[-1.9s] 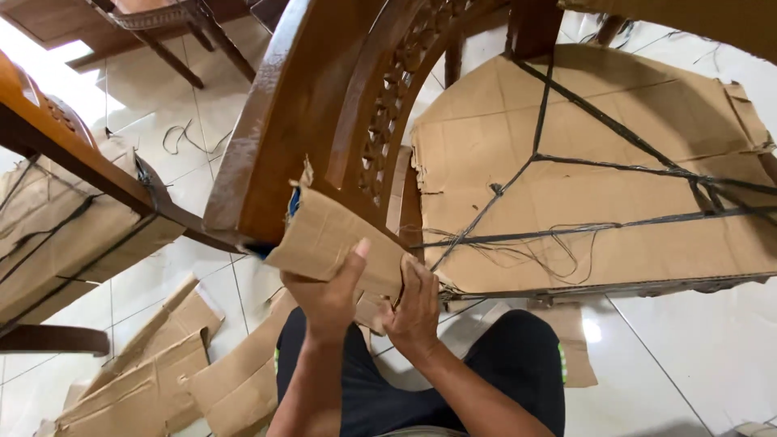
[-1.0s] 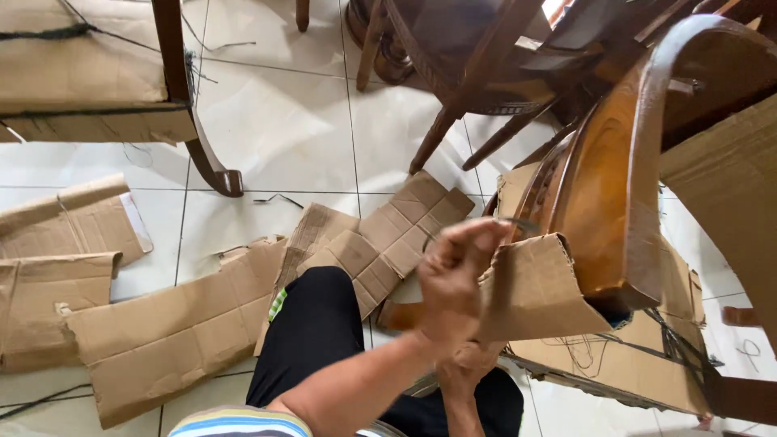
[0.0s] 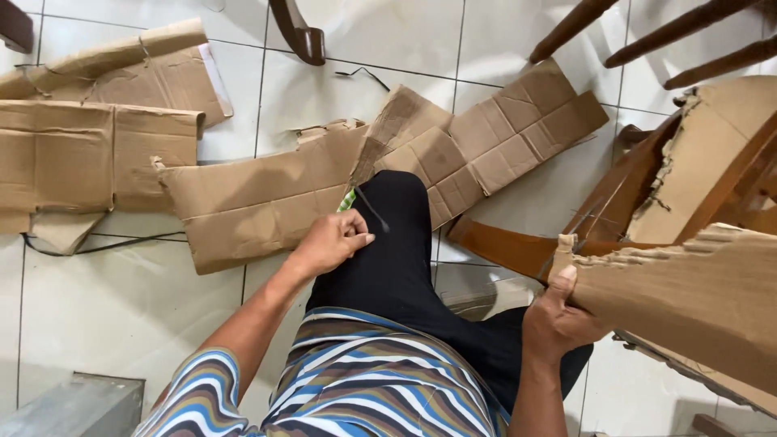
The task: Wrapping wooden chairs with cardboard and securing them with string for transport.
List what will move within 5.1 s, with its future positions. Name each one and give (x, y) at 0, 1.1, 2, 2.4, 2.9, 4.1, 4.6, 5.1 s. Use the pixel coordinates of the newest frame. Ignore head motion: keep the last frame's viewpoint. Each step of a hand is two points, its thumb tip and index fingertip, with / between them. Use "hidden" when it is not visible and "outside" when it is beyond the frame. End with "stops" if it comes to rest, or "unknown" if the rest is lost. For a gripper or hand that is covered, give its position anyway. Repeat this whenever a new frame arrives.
folded brown cardboard piece: (686, 297) (670, 292) (707, 271) (689, 254) (634, 249) (682, 234) (693, 226) (715, 259)
short black plastic string: (369, 209) (325, 131) (584, 193) (772, 150) hidden outside (770, 263) (718, 305)
left hand: (366, 241)/(361, 242) (332, 163)/(330, 163) (589, 171)/(588, 172) (761, 205)/(768, 198) (730, 219)/(765, 212) (687, 272)/(696, 181) (706, 278)/(714, 191) (651, 244)/(673, 215)
right hand: (574, 274)/(600, 280) (577, 263)/(608, 273) (546, 250)/(553, 256) (542, 250)/(570, 250) (549, 261)/(617, 251) outside outside (702, 279)/(753, 324)

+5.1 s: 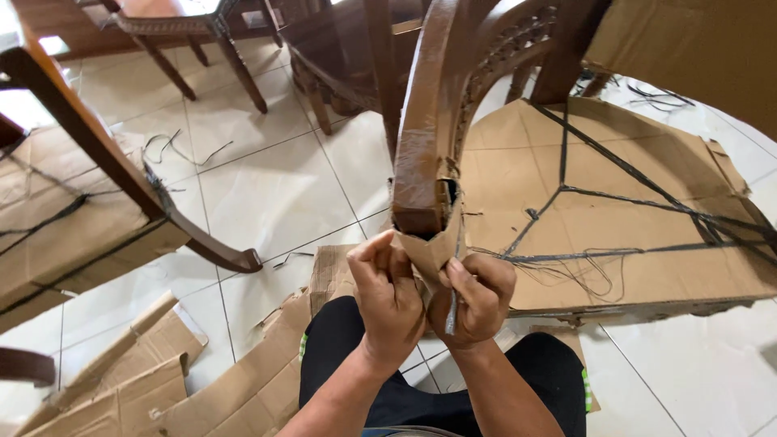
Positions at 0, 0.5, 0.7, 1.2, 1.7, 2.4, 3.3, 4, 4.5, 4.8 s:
short black plastic string: (455, 269) (456, 268) (457, 269) (441, 275) (446, 273) (446, 269) (446, 268) (433, 262) stops
left hand: (403, 258)/(391, 239) (389, 292)/(406, 266) (406, 284)/(415, 269) (425, 275)/(435, 270) (431, 280)/(431, 270) (435, 279)/(437, 266) (436, 277)/(433, 270) (426, 277)/(433, 270) (430, 270)/(433, 262) (421, 257)/(403, 264)
right hand: (445, 260)/(457, 271) (449, 256)/(455, 262) (449, 260)/(454, 261) (445, 273)/(453, 274) (448, 278)/(452, 281) (444, 284)/(446, 277) (450, 285)/(453, 283) (429, 284)/(442, 266) (438, 269)/(445, 271) (436, 274)/(444, 286)

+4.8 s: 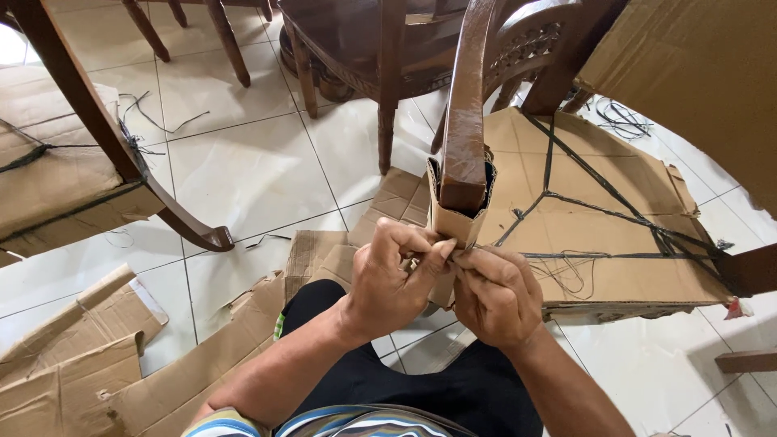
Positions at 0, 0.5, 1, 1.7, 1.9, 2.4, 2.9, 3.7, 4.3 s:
short black plastic string: (459, 252) (448, 248) (446, 251) (456, 250) (457, 248) (456, 250) (442, 249) stops
left hand: (444, 243)/(425, 248) (434, 234)/(422, 235) (433, 244)/(427, 228) (436, 275)/(451, 271) (444, 266)/(453, 265) (449, 251)/(446, 253) (433, 247)/(418, 241) (445, 274)/(436, 251) (442, 262)/(443, 265)
right hand: (456, 261)/(462, 273) (454, 267)/(447, 260) (459, 257)/(460, 260) stops

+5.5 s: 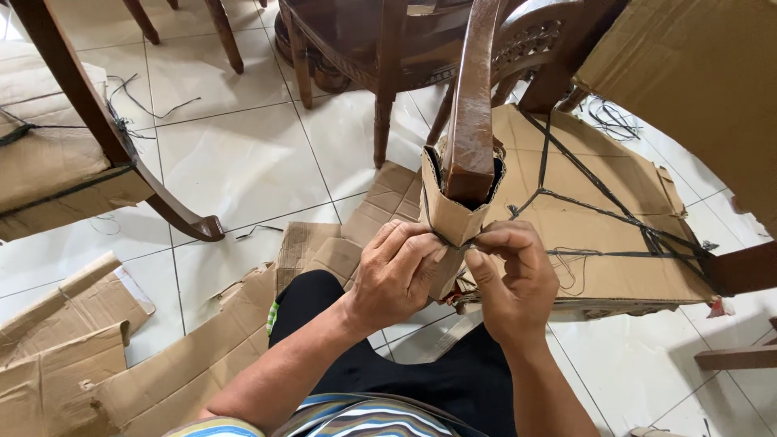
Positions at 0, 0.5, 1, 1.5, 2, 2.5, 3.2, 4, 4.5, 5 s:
short black plastic string: (452, 244) (450, 243) (454, 246) (453, 245) (462, 254) stops
left hand: (443, 247)/(446, 246) (446, 248)/(448, 248) (447, 254)/(446, 247) (449, 251)/(449, 247) (451, 255)/(454, 253) (455, 259)/(451, 251) stops
right hand: (470, 251)/(483, 238) (472, 255)/(474, 262) (474, 258)/(490, 241) (465, 246)/(475, 248) (461, 257)/(465, 268) (489, 254)/(489, 245) (472, 255)/(478, 262) (477, 260)/(482, 249) (474, 251)/(480, 258) (478, 249)/(488, 260)

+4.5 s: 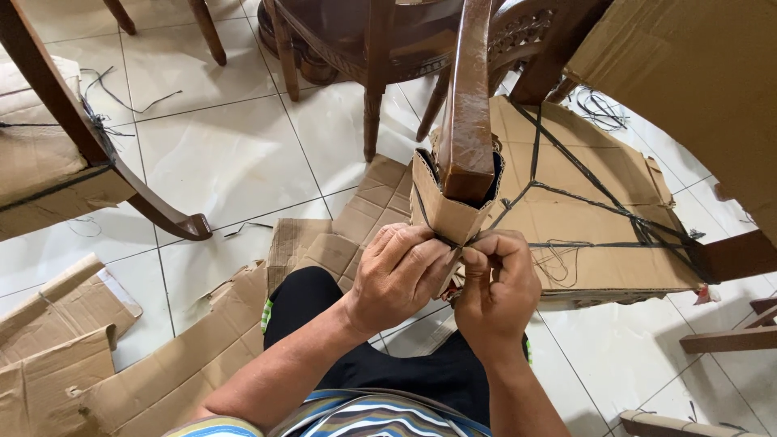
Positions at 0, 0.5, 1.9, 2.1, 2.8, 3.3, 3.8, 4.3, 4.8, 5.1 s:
folded brown cardboard piece: (452, 220) (453, 224) (432, 227) (435, 225) (436, 217) (425, 203) (454, 221) (456, 212) (451, 217) (460, 222)
short black plastic string: (454, 245) (459, 248) (436, 246) (443, 247) (499, 186) (456, 229) (458, 260) (445, 250) (442, 250) (476, 256)
left hand: (451, 253)/(450, 249) (450, 255)/(450, 252) (453, 248)/(412, 209) (455, 250)/(413, 209) (448, 228)/(399, 212) (380, 222)/(404, 227) (435, 235)/(432, 214) (433, 232)/(436, 228) (440, 242)/(441, 237) (466, 259)/(462, 258)
right hand: (467, 245)/(473, 253) (472, 243)/(482, 254) (455, 212)/(457, 208) (467, 225)/(468, 226) (501, 196)/(497, 191) (482, 228)/(473, 216) (462, 264)/(468, 263) (462, 253)/(445, 244) (446, 253)/(443, 250) (469, 253)/(474, 247)

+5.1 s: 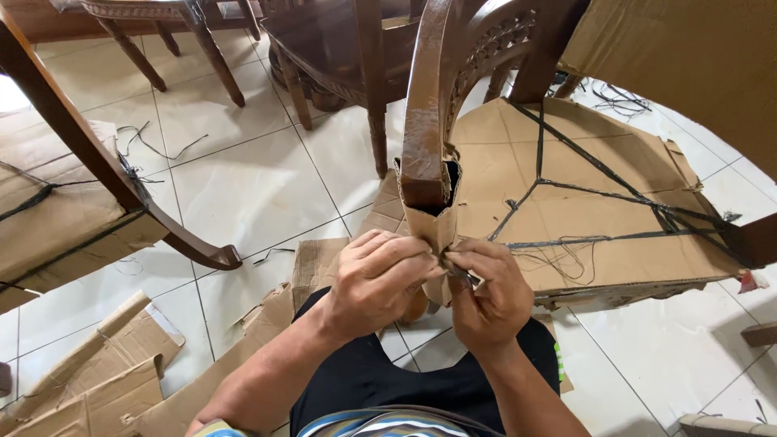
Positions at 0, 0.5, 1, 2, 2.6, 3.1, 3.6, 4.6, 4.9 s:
short black plastic string: (452, 262) (456, 248) (457, 246) (435, 262) (444, 256) (439, 246) (437, 252) (422, 230) hidden
left hand: (436, 266)/(436, 265) (440, 257)/(430, 240) (425, 265)/(431, 251) (416, 275)/(426, 252) (442, 276)/(444, 259) (428, 275)/(445, 271) (448, 272)/(442, 271) (441, 287)/(448, 281) (434, 282)/(428, 286)
right hand: (449, 259)/(452, 253) (456, 262)/(462, 260) (455, 267)/(467, 267) (436, 271)/(438, 271) (438, 283)/(443, 278) (469, 245)/(446, 242) (460, 259)/(447, 240) (468, 264)/(437, 242) (441, 259)/(440, 249)

